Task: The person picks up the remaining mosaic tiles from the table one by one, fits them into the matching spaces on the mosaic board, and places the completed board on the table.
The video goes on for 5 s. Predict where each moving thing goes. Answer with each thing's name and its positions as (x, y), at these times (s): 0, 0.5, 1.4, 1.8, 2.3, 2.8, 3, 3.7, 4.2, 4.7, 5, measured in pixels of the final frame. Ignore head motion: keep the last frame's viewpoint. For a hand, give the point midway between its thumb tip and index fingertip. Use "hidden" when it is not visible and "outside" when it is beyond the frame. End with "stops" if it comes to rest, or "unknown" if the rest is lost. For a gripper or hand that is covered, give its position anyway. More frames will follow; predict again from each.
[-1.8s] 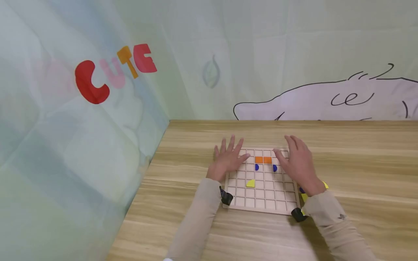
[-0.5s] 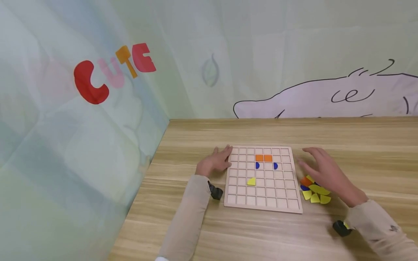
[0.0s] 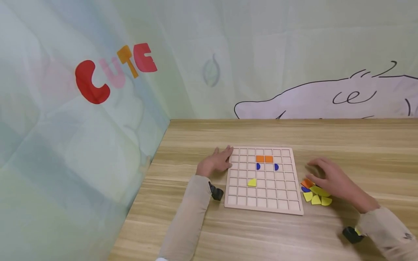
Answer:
yellow quarter-circle tile: (311, 179) (311, 179) (311, 177) (305, 170) (290, 168) (278, 172) (274, 174) (265, 179) (261, 183) stops
right hand: (296, 170) (301, 178) (301, 179) (297, 171) (281, 169) (270, 173) (266, 174) (257, 179) (254, 182) (253, 184) (256, 186)

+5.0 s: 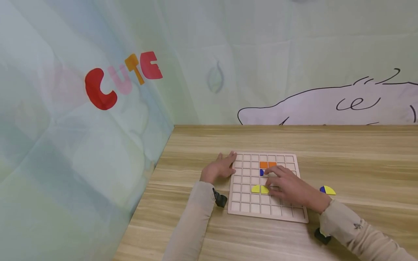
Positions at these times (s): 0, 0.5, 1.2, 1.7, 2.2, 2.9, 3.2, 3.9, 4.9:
right hand: (259, 191) (259, 191) (268, 184) (279, 181) (292, 178) (304, 187) (309, 194) (310, 196) (306, 193)

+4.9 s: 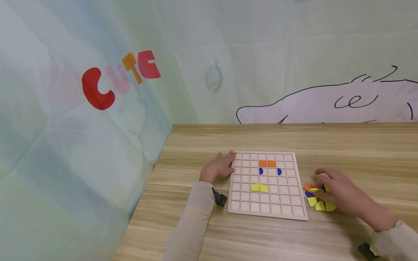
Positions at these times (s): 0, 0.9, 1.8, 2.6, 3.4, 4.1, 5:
yellow quarter-circle tile: (314, 190) (294, 186) (276, 190) (268, 202) (264, 198) stops
right hand: (305, 191) (286, 186) (269, 190) (262, 202) (259, 197) (256, 196) (272, 195)

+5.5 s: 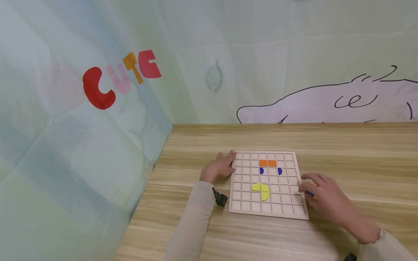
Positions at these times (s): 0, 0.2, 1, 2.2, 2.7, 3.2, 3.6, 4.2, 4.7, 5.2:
yellow quarter-circle tile: (320, 205) (320, 205) (320, 205) (317, 199) (304, 192) (291, 189) (281, 187) (269, 190) (260, 194) (256, 196)
right hand: (292, 193) (299, 196) (309, 205) (306, 200) (293, 191) (281, 189) (271, 187) (259, 190) (250, 194) (245, 195)

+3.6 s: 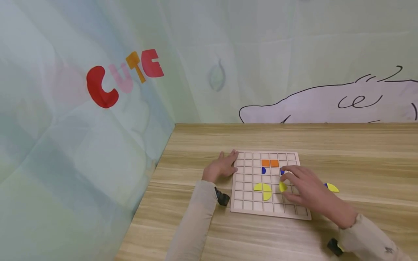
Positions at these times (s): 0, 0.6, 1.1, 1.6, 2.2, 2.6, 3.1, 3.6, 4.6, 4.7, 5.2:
yellow quarter-circle tile: (283, 187) (271, 190) (262, 194) (258, 196) stops
right hand: (273, 187) (261, 190) (252, 194) (247, 195) (247, 194) (247, 197) (248, 198) (262, 184) (308, 183) (311, 183) (316, 189)

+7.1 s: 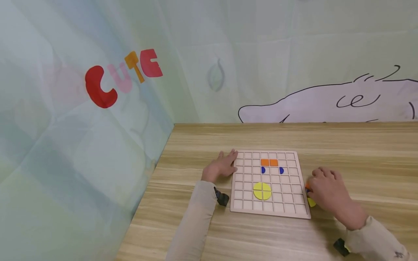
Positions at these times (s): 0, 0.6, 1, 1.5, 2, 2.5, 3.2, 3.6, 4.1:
blue semicircle tile: (309, 192) (309, 192) (305, 185) (294, 179) (281, 178) (270, 177) (266, 178) stops
right hand: (299, 191) (301, 191) (297, 186) (286, 179) (274, 178) (264, 176) (261, 177) stops

